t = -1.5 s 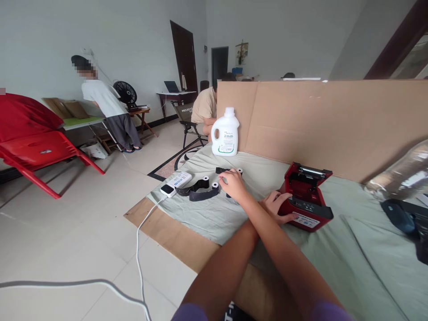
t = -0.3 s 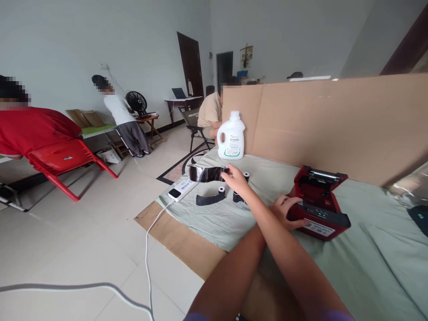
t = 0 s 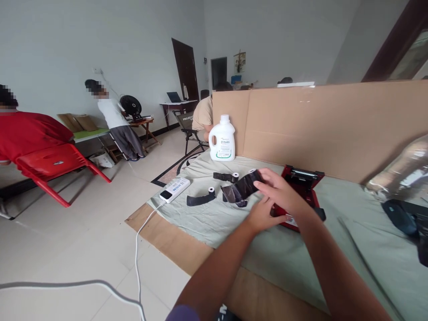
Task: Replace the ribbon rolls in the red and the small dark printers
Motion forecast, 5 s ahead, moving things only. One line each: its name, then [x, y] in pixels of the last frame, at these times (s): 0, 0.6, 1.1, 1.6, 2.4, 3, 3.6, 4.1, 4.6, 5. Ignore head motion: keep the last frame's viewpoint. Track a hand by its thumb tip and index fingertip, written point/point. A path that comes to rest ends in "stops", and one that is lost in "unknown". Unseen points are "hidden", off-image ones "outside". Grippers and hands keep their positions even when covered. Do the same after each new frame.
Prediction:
wide black ribbon roll: [249, 183] [301, 203] [294, 206] [295, 207] [297, 209] [295, 208] [306, 213] stops
right hand: [253, 182]/[251, 175] [304, 197]/[294, 193] [298, 198]/[286, 191] [300, 198]/[287, 191] [301, 197]/[289, 191] [298, 198]/[291, 195] [323, 171]/[323, 167] [321, 204]/[317, 191] [317, 203]/[314, 192] [316, 204]/[313, 193]

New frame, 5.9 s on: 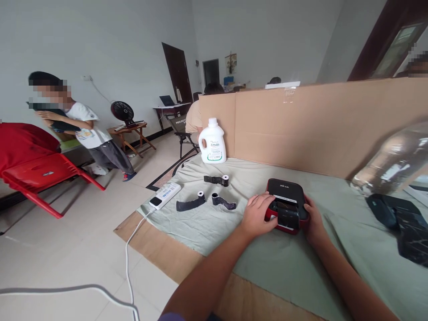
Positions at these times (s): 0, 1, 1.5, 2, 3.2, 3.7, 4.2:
red printer with black lid: [286, 204] [274, 190] [226, 152] [216, 163] stops
small dark printer: [386, 210] [386, 210] [386, 210] [386, 210] hidden [327, 199] [278, 194]
left hand: [277, 217]/[277, 198] [270, 210]/[265, 185] [222, 167]/[219, 150] [214, 175]/[211, 162] [293, 268]/[295, 244] [291, 264]/[292, 242] [290, 265]/[290, 241]
right hand: [303, 203]/[299, 192] [281, 207]/[290, 186] unknown

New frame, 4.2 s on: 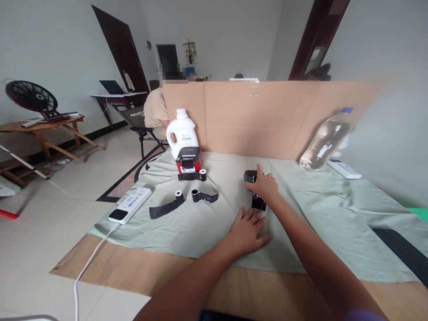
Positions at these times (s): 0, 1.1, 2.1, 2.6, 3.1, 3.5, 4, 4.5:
black ribbon roll with white core: hidden hidden hidden hidden [256, 187] [256, 187] [258, 186] [253, 165]
left hand: [271, 238]/[268, 219] [243, 184]/[248, 177] [236, 188]/[245, 181] [250, 185]/[248, 180] [250, 186]/[247, 179] [250, 186]/[247, 179] [241, 180]/[246, 180] [242, 159]/[246, 151]
right hand: [247, 182]/[260, 166] [265, 179]/[264, 176] [264, 178]/[262, 180] [270, 179]/[262, 179] [266, 174]/[259, 176] [262, 173]/[258, 175] [257, 182]/[257, 179] [256, 165]/[258, 160]

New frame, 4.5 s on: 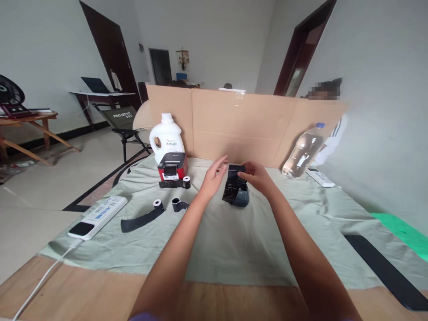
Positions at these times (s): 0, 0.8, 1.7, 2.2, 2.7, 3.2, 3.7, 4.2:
small dark printer: [239, 194] [239, 194] [241, 191] [242, 191] [243, 192] [248, 192] stops
black ribbon roll with long tail: [157, 208] [157, 208] [157, 208] [157, 208] [157, 208] [175, 190] [151, 205] [154, 205]
small black ribbon roll: [177, 205] [177, 205] [177, 205] [177, 205] [177, 205] [177, 205] [177, 205] [189, 199]
black ribbon roll with white core: [235, 173] [236, 176] [174, 175] [161, 193] stops
left hand: [225, 166]/[229, 158] [233, 176]/[234, 174] [180, 173]/[171, 166] [164, 191]/[161, 185] [161, 190]/[157, 184] [175, 192]/[168, 183] [158, 206]/[154, 197] [196, 202]/[192, 193]
right hand: [238, 173]/[241, 168] [237, 182]/[233, 170] [240, 172]/[242, 168] [244, 170]/[246, 167] [246, 169]/[247, 165] [247, 170]/[245, 168] [242, 172]/[241, 168] [240, 175]/[237, 173]

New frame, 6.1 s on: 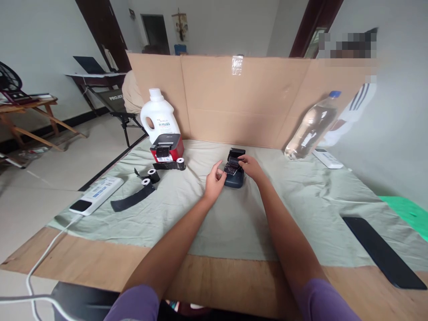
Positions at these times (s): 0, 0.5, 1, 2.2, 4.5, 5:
red printer with black lid: [167, 148] [167, 148] [167, 148] [167, 148] [167, 148] [187, 132]
left hand: [226, 173]/[222, 161] [227, 176]/[231, 171] [228, 176]/[232, 172] [223, 173]/[223, 166] [154, 142]/[162, 142] [168, 125]/[172, 120]

